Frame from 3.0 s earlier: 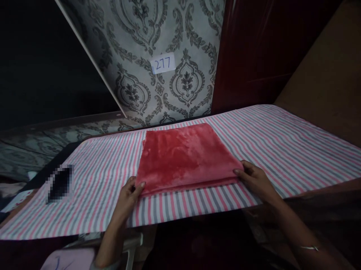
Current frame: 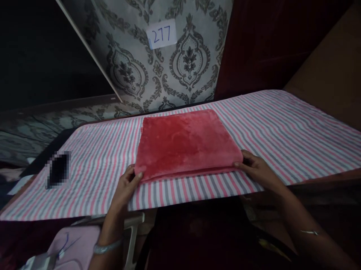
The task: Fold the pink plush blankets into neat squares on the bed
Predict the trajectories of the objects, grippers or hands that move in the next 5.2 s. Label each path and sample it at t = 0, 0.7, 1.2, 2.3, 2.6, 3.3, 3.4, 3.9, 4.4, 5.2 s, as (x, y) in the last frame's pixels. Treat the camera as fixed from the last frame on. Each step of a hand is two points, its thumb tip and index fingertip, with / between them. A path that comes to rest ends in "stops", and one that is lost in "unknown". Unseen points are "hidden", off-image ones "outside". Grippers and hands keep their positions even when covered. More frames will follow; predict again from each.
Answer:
left hand: (144, 171)/(145, 166) (143, 175)/(143, 170) (148, 173)/(143, 159) (150, 175)/(153, 167) (145, 168)/(147, 166) (178, 112)/(172, 106) (180, 117)/(172, 111) (179, 123)/(171, 118) (163, 125)/(158, 122) (163, 126)/(158, 123)
right hand: (232, 162)/(232, 157) (229, 168)/(234, 166) (235, 160)/(239, 158) (232, 164)/(235, 170) (232, 159)/(237, 166) (189, 109)/(189, 106) (188, 114)/(188, 113) (188, 120)/(189, 118) (188, 120)/(188, 118) (196, 117)/(196, 117)

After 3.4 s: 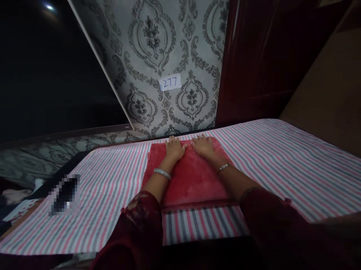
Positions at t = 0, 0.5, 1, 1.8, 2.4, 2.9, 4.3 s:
left hand: (185, 144)/(178, 139) (184, 149)/(177, 144) (169, 151)/(165, 148) (169, 151)/(165, 148) (182, 190)/(181, 171) (174, 205)/(175, 185) (155, 138)/(155, 139)
right hand: (192, 141)/(193, 140) (193, 147)/(194, 144) (193, 146)/(193, 145) (200, 144)/(201, 144) (196, 180)/(192, 164) (211, 195)/(204, 177) (209, 134)/(210, 140)

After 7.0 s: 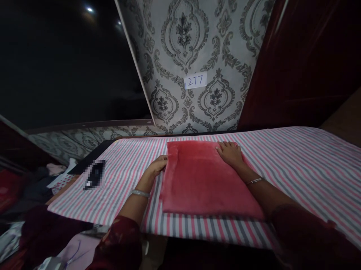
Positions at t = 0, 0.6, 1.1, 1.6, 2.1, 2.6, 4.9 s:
left hand: (175, 163)/(174, 159) (173, 188)/(174, 181) (168, 206)/(165, 207) (190, 151)/(188, 144) (198, 148)/(192, 143) (198, 147)/(192, 143) (179, 141)/(178, 145)
right hand: (217, 148)/(219, 144) (217, 147)/(218, 143) (217, 147)/(218, 143) (215, 139)/(213, 138) (212, 146)/(212, 143) (213, 146)/(213, 142) (232, 141)/(233, 145)

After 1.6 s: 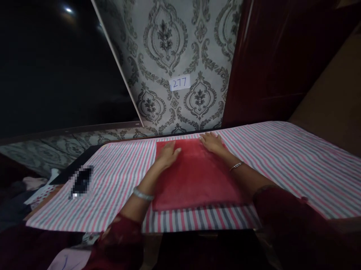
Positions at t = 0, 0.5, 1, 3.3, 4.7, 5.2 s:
folded pink plush blanket: (193, 173) (193, 173) (193, 173) (195, 171) (193, 161) (193, 161)
left hand: (178, 150)/(176, 143) (186, 147)/(180, 143) (186, 146)/(180, 142) (167, 141)/(166, 145) (186, 172)/(178, 157) (185, 171)/(177, 157)
right hand: (201, 137)/(200, 137) (199, 144)/(199, 141) (199, 143)/(200, 141) (215, 137)/(217, 141) (200, 169)/(199, 156) (201, 168)/(199, 156)

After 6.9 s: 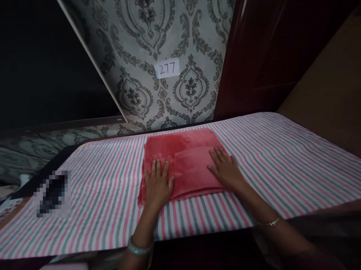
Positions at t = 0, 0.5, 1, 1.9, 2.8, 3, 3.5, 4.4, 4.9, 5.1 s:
left hand: (171, 175)/(167, 162) (165, 158)/(164, 145) (169, 146)/(165, 140) (169, 146)/(165, 139) (186, 143)/(183, 137) (175, 143)/(170, 138) (159, 150)/(153, 142) (149, 190)/(146, 179) (148, 194)/(150, 191) (152, 195)/(153, 189)
right hand: (208, 165)/(209, 151) (200, 149)/(196, 140) (185, 142)/(186, 136) (181, 145)/(180, 137) (190, 143)/(188, 137) (190, 142)/(188, 137) (190, 142)/(189, 135) (192, 160)/(189, 151) (236, 173)/(234, 164) (234, 174)/(233, 167)

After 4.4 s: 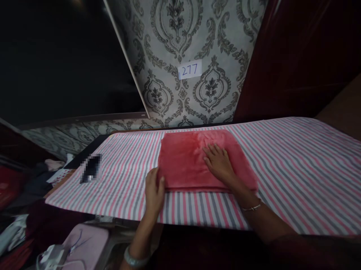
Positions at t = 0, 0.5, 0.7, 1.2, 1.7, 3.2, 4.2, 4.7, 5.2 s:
left hand: (164, 176)/(162, 167) (163, 178)/(164, 177) (166, 180)/(167, 176) (163, 182)/(163, 176) (156, 170)/(157, 169) (175, 174)/(169, 161) (198, 138)/(192, 133) (176, 147)/(169, 139) (166, 157)/(160, 152)
right hand: (206, 157)/(203, 148) (252, 174)/(250, 166) (249, 174)/(249, 169) (252, 174)/(251, 178) (258, 169)/(255, 165) (210, 164)/(206, 154) (207, 135)/(207, 133) (206, 136)/(206, 134) (237, 152)/(240, 145)

